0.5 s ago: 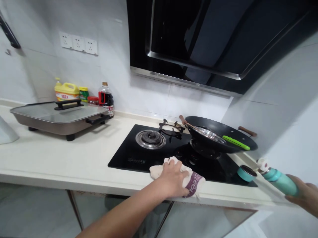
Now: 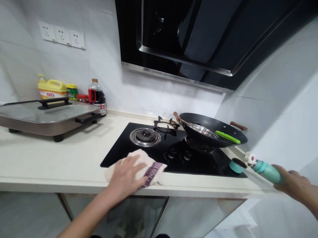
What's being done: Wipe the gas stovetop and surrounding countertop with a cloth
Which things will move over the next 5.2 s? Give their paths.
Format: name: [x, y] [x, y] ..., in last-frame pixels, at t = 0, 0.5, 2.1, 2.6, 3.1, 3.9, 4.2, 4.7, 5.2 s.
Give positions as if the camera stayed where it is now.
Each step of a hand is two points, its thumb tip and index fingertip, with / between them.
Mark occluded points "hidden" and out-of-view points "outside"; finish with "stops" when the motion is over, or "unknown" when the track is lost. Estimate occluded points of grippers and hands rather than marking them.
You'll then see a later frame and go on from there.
white and purple cloth: [139, 168] [98, 165] hidden [155, 165] [177, 176] [113, 162] [121, 164] [151, 162] [154, 158]
teal thermos body: [268, 172] [264, 170] [271, 165] [268, 166] [263, 166] stops
left hand: [144, 175]/[146, 166] [106, 169]/[107, 160] unknown
right hand: [273, 181]/[271, 169] [269, 177]/[264, 166] [259, 157]/[267, 157] unknown

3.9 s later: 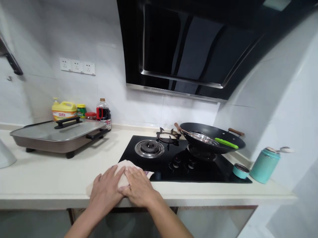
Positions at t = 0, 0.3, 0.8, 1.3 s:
white and purple cloth: [123, 175] [130, 176] [158, 173] [161, 169]
left hand: [123, 184]/[124, 169] [129, 190]/[132, 173] [166, 179]/[163, 168] [164, 170]/[161, 161]
right hand: [117, 190]/[125, 170] [127, 193]/[132, 174] [167, 197]/[170, 181] [170, 202]/[174, 190]

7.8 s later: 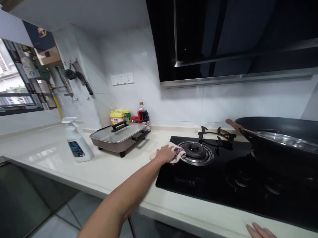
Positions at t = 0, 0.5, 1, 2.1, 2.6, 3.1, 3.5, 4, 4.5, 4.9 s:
white and purple cloth: [172, 153] [177, 140] [176, 166] [228, 155] [213, 171] [159, 175] [127, 182] [183, 213] [206, 222] [119, 197]
left hand: [176, 151]/[175, 148] [180, 138]/[178, 136] [178, 170]/[180, 161] [236, 157]/[230, 152] [228, 176]/[222, 167] [162, 173]/[164, 167] [131, 178]/[131, 172] outside/[196, 211] outside/[209, 224] [116, 210]/[123, 187]

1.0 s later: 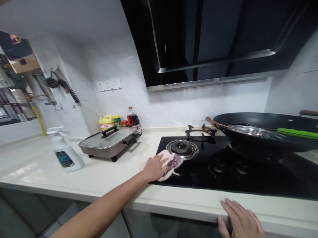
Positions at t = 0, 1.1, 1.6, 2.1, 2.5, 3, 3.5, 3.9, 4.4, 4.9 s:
white and purple cloth: [166, 164] [210, 149] [198, 164] [151, 174] [120, 185] [173, 203] [192, 208] [113, 200] [102, 202] [197, 207]
left hand: [167, 167]/[169, 159] [216, 150]/[212, 146] [208, 166]/[205, 160] [153, 172]/[155, 166] [123, 181]/[124, 175] [191, 227]/[183, 200] [193, 229]/[194, 208] [111, 214]/[117, 191] [110, 209]/[110, 190] [204, 213]/[204, 198]

